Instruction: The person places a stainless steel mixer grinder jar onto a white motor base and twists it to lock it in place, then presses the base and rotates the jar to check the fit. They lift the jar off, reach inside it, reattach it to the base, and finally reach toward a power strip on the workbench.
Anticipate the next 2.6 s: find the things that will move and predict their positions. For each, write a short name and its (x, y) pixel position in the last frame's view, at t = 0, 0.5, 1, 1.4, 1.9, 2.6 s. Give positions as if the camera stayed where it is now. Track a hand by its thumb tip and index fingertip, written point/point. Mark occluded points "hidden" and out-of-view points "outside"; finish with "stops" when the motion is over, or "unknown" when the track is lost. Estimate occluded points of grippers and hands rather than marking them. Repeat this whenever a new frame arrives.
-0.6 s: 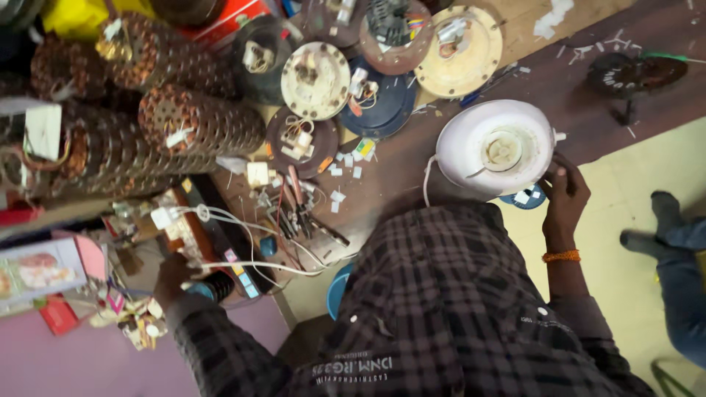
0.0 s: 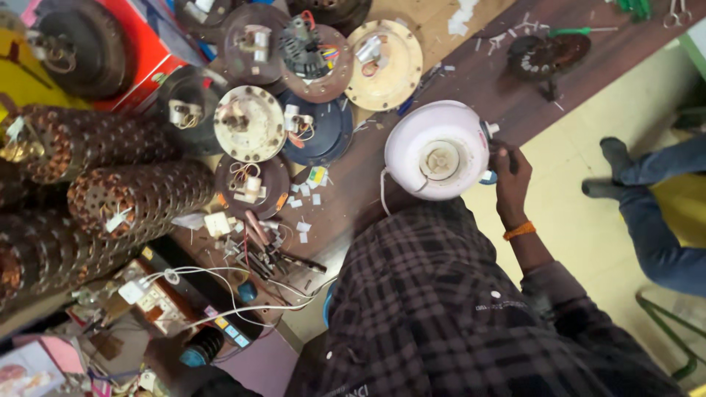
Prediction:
white power cord with plug: (237, 310) (236, 315) (238, 312) (234, 313) (233, 306) (232, 294)
right hand: (502, 150)/(493, 144) (507, 149)/(497, 140) (508, 148)/(497, 143) (511, 147)/(496, 142) (526, 144)/(512, 136) (467, 47)/(461, 48)

